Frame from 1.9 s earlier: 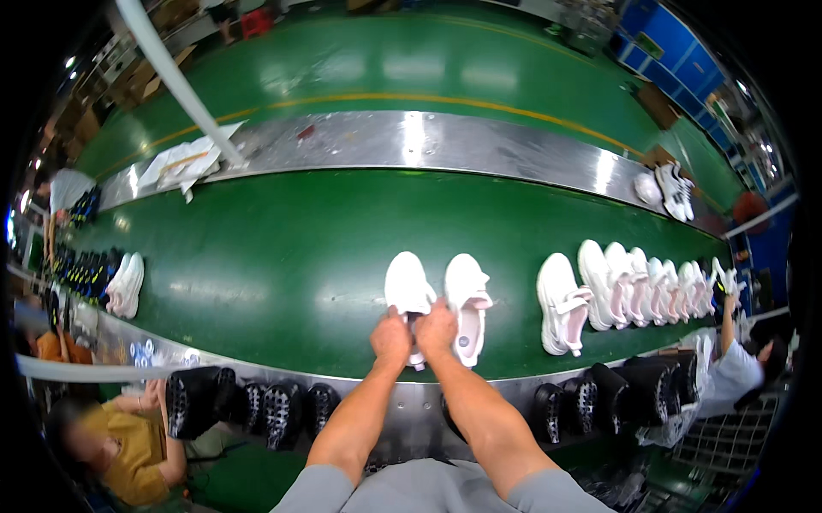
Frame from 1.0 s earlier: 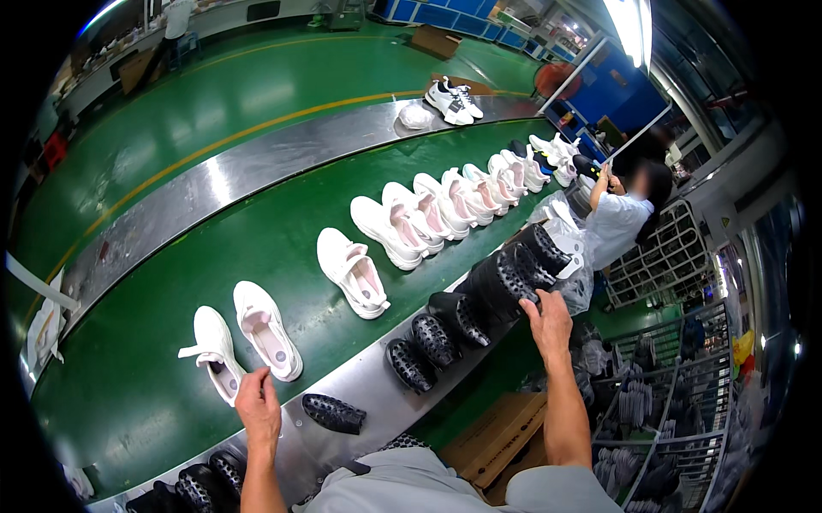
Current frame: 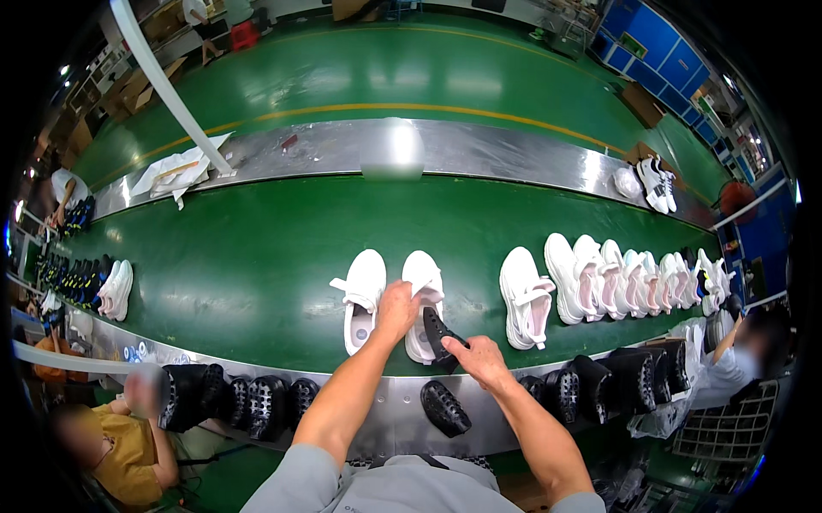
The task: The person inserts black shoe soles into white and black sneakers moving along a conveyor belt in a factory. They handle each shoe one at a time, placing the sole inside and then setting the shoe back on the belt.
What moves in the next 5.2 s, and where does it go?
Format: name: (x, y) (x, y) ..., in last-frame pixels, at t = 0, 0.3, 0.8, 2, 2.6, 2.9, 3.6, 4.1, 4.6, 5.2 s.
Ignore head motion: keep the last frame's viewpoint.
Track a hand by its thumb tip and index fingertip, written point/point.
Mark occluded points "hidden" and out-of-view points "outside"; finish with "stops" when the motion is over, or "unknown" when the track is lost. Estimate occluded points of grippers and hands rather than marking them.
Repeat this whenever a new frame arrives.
white sneaker with pink lining: (424, 301) (429, 294) (422, 297) (360, 311) stops
white sneaker with pink lining: (564, 277) (564, 277) (564, 277) (537, 298) (518, 319) stops
black perforated shoe insert: (441, 337) (430, 310) (422, 304) (355, 313) stops
black perforated shoe insert: (446, 408) (446, 408) (446, 408) (446, 408) (448, 406) (488, 401) (484, 403) (485, 410) stops
black perforated shoe insert: hidden hidden hidden hidden hidden (450, 403) (425, 410) (410, 411) (387, 396) (417, 403)
left hand: (418, 297)/(412, 287) (421, 304)/(423, 281) (419, 316)/(403, 297) (429, 390)/(431, 384) (418, 393)/(418, 381) (434, 389)/(419, 372) (399, 392)/(402, 394) (392, 384)/(394, 389) (363, 364)/(365, 371) (396, 385)/(399, 383)
right hand: (442, 339)/(460, 359) (424, 325)/(441, 316) (430, 313)/(446, 308) (529, 331)/(532, 324) (460, 431)/(475, 412) (486, 425)/(503, 412) (486, 427)/(502, 412) (432, 432)/(449, 401) (432, 435)/(450, 404) (429, 419)/(433, 404)

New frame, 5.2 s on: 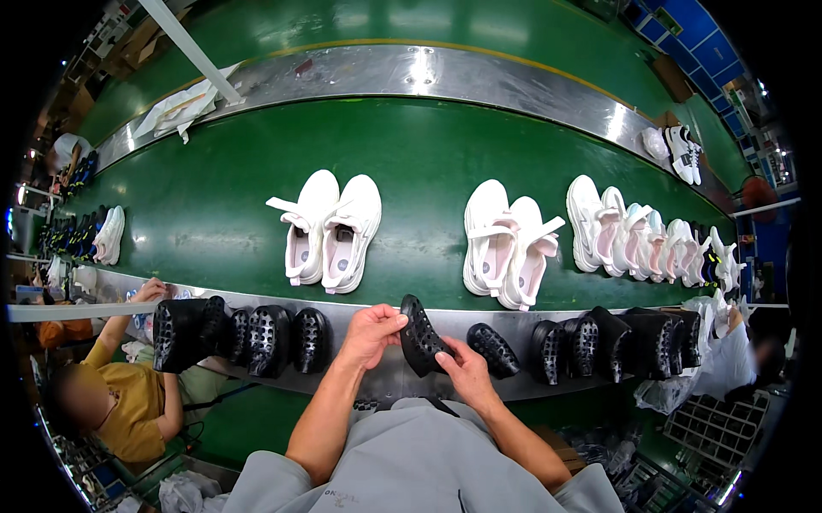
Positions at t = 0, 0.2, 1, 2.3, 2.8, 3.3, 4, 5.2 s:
white sneaker with pink lining: (488, 237) (488, 237) (465, 227) (445, 230) (438, 231) (438, 231) (438, 231) (431, 234)
white sneaker with pink lining: (527, 253) (527, 253) (527, 253) (527, 253) (527, 253) (527, 253) (505, 250) (520, 250)
black perforated shoe insert: (423, 336) (429, 336) (480, 239) (454, 240) (469, 234) (469, 234) hidden hidden
black perforated shoe insert: hidden hidden hidden hidden (670, 343) (630, 322) (517, 294) hidden
left hand: (401, 317)/(404, 315) (410, 311)/(413, 312) (469, 223)/(472, 222) (434, 247)/(428, 228) (393, 256)/(396, 241) (575, 313)/(560, 263) (499, 246)/(493, 241) (427, 263)/(408, 245)
right hand: (434, 356)/(438, 340) (437, 360)/(446, 352) (466, 255)/(483, 258) (451, 238)/(465, 238) (667, 361)/(684, 361) (633, 353)/(641, 349) (519, 299)/(532, 309) (523, 263)/(541, 240)

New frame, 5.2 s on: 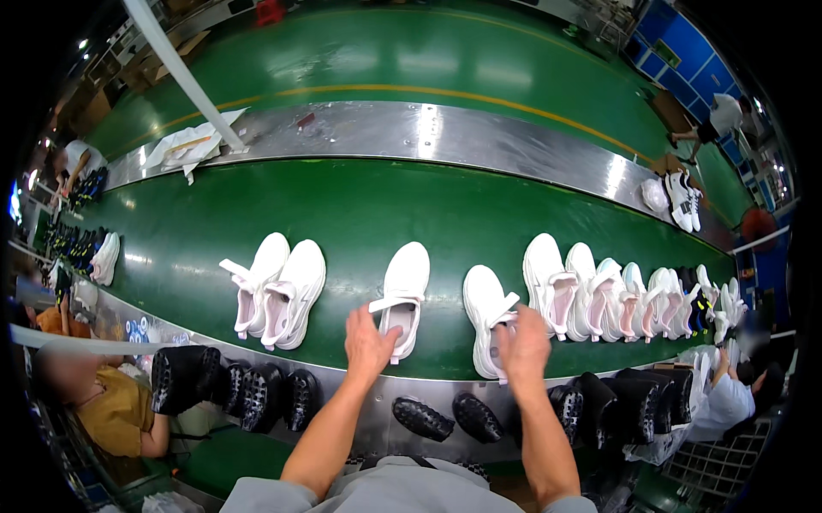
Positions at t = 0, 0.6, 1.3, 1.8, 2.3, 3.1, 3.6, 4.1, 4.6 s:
white sneaker with pink lining: (403, 299) (411, 298) (404, 302) (412, 315) (397, 359) (403, 380) (400, 396) (394, 396) (373, 313)
white sneaker with pink lining: (489, 321) (463, 320) stops
left hand: (395, 330)/(376, 312) (393, 320)/(393, 305) (406, 337)/(412, 328) (391, 340)/(392, 322) (374, 356)/(383, 332) (379, 364)/(397, 346) (378, 370)/(392, 354) (375, 368)/(385, 340) (383, 340)/(369, 330)
right hand: (494, 333)/(513, 309) (417, 315)/(410, 295) (442, 314)/(440, 306) (421, 324)/(425, 318) (416, 370)/(406, 351) (408, 372)/(417, 369) (393, 371)/(402, 371) (385, 369)/(396, 365) (392, 342)/(391, 328)

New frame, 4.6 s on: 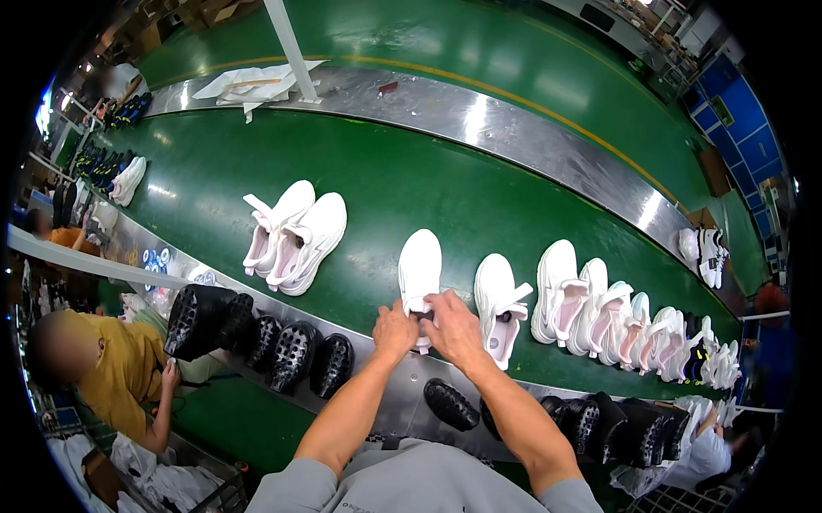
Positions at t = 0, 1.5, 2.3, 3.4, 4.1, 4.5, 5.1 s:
white sneaker with pink lining: (497, 309) (497, 305) (479, 303) (474, 308) (465, 302) (476, 303) (466, 299)
left hand: (412, 316)/(399, 304) (472, 331)/(484, 315) (460, 352)/(470, 340) (447, 332)/(437, 335) (451, 333)/(443, 336) (453, 327)/(460, 318) (531, 342)/(543, 326)
right hand: (429, 318)/(431, 304) (478, 328)/(495, 311) (455, 339)/(463, 333) (463, 324)/(457, 336) (482, 332)/(482, 328) (464, 336)/(475, 320) (555, 339)/(568, 330)

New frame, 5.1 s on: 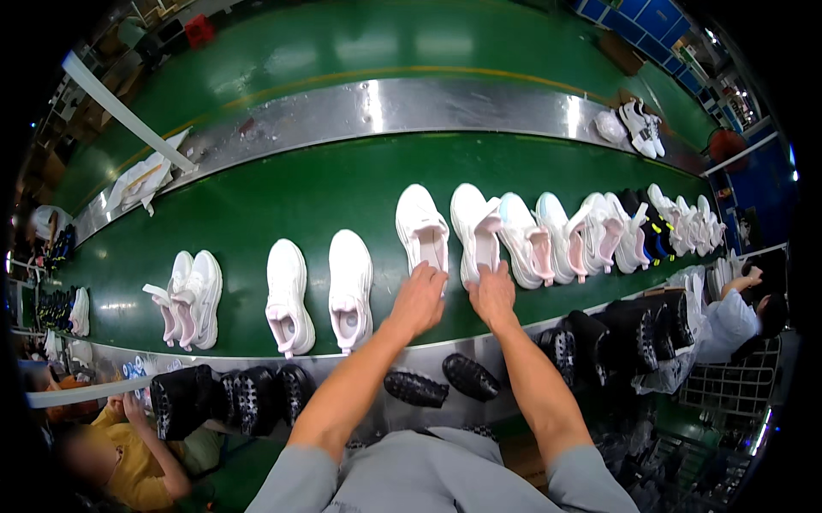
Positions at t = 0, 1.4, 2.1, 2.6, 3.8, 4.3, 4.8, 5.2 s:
white sneaker with pink lining: (423, 233) (424, 258) (423, 264) (416, 258) (416, 258) (420, 253) (397, 279) (397, 279)
white sneaker with pink lining: (477, 236) (465, 253) (465, 253) (465, 253) (462, 249) (463, 254) (440, 259) (438, 270)
white sneaker with pink lining: (524, 240) (524, 240) (524, 240) (524, 240) (524, 240) (524, 240) (524, 240) (493, 249)
white sneaker with pink lining: (559, 237) (559, 237) (559, 237) (559, 237) (559, 237) (559, 237) (552, 234) (521, 248)
black perforated shoe insert: (416, 389) (442, 280) (439, 260) stops
black perforated shoe insert: hidden hidden hidden (674, 333) (491, 247) (488, 258) stops
left hand: (438, 301)/(442, 280) (441, 256)/(433, 250) (418, 262)/(410, 251) (473, 295)/(474, 291) (456, 255)/(456, 250) (460, 302)/(459, 279) (457, 329)/(458, 311) (502, 307)/(507, 294)
right hand: (471, 286)/(482, 270) (447, 301)/(465, 299) (494, 314)/(493, 309) (653, 363)/(669, 356) (464, 287)/(479, 282) (475, 282)/(486, 266) (536, 270)/(546, 257) (514, 280)/(514, 269)

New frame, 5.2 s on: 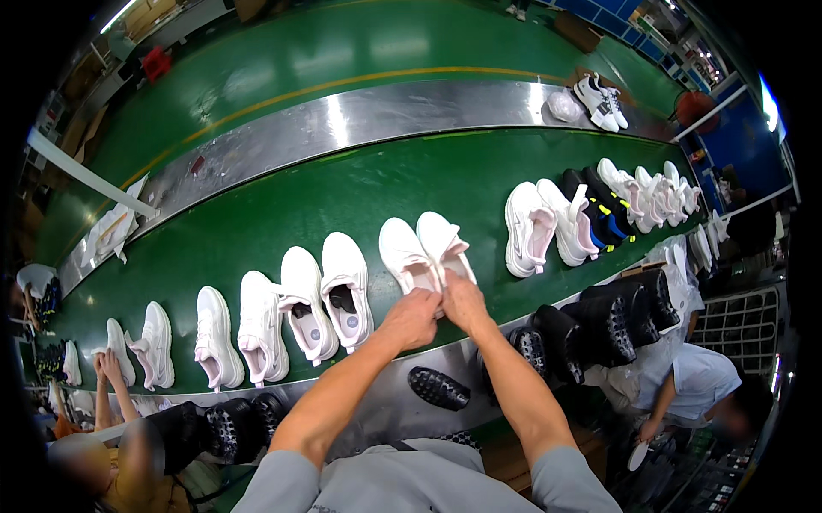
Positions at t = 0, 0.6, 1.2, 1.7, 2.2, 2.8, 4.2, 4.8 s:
white sneaker with pink lining: (408, 260) (391, 279) stops
white sneaker with pink lining: (447, 253) (440, 278) (440, 278) (433, 277) (432, 281) (432, 281) (431, 279) (428, 273)
black perforated shoe insert: (439, 389) (441, 385) (426, 383) (437, 380) (451, 384) (452, 385) (454, 374) (454, 374)
black perforated shoe insert: hidden (501, 368) (501, 368) (501, 368) (504, 368) (504, 366) (443, 284) (436, 277)
left hand: (431, 319)/(435, 304) (388, 380)/(390, 372) (404, 339)/(391, 310) (426, 258)/(416, 249) (431, 301)/(433, 286) (451, 373)/(450, 353) (429, 279)/(436, 271) (429, 288)/(409, 268)
right hand: (447, 286)/(447, 275) (453, 406)/(468, 378) (433, 410)/(449, 384) (442, 405)/(458, 381) (504, 410)/(516, 406) (507, 405)/(525, 392) (439, 304)/(456, 304) (440, 286)/(454, 280)

